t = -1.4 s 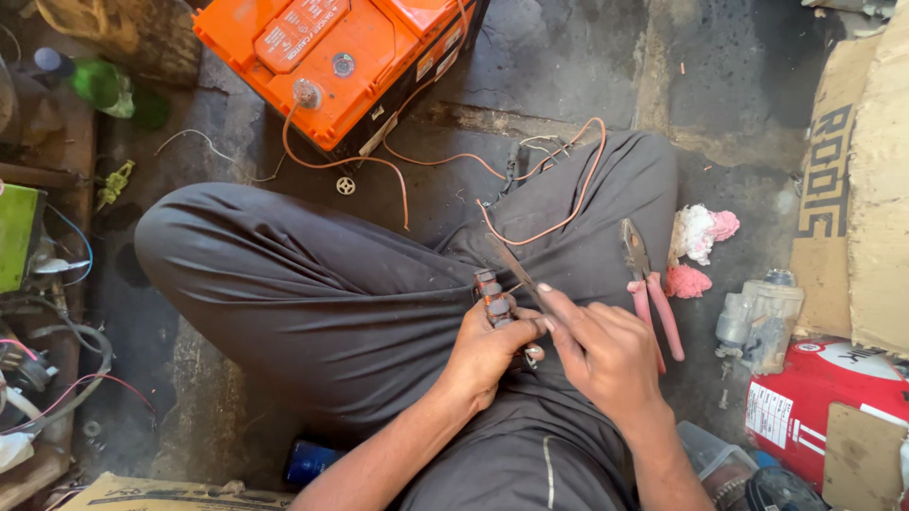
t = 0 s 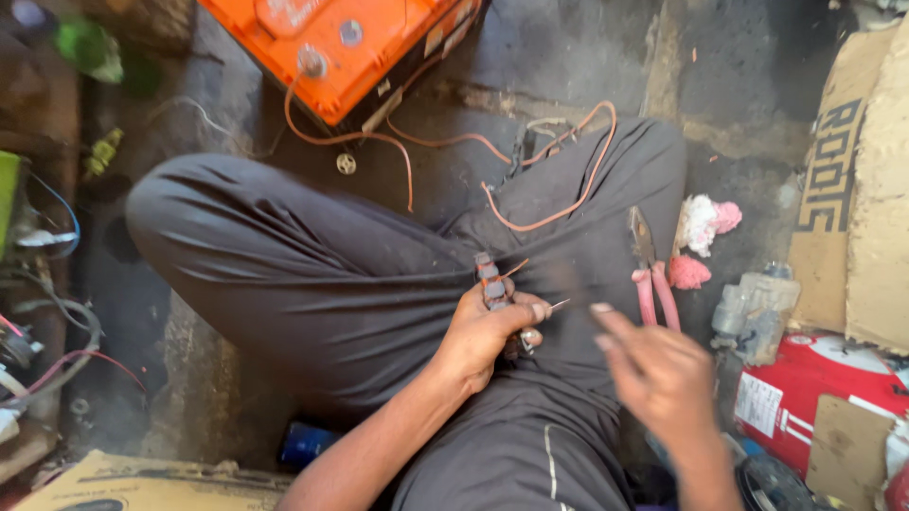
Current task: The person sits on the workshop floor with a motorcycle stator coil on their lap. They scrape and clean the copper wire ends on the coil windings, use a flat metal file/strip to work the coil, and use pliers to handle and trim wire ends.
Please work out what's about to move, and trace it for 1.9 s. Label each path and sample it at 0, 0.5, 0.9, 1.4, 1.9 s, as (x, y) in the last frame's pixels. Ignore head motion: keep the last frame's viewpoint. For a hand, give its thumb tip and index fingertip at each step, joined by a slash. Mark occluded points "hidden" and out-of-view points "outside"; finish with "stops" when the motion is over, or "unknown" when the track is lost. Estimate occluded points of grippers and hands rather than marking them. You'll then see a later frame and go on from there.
flat metal file: (584, 294) (540, 281) (560, 278) (626, 296) (592, 297)
right hand: (605, 336)/(601, 302) (574, 328)/(569, 294) (576, 317)/(581, 284) (639, 336)/(639, 306) (613, 344)/(610, 309)

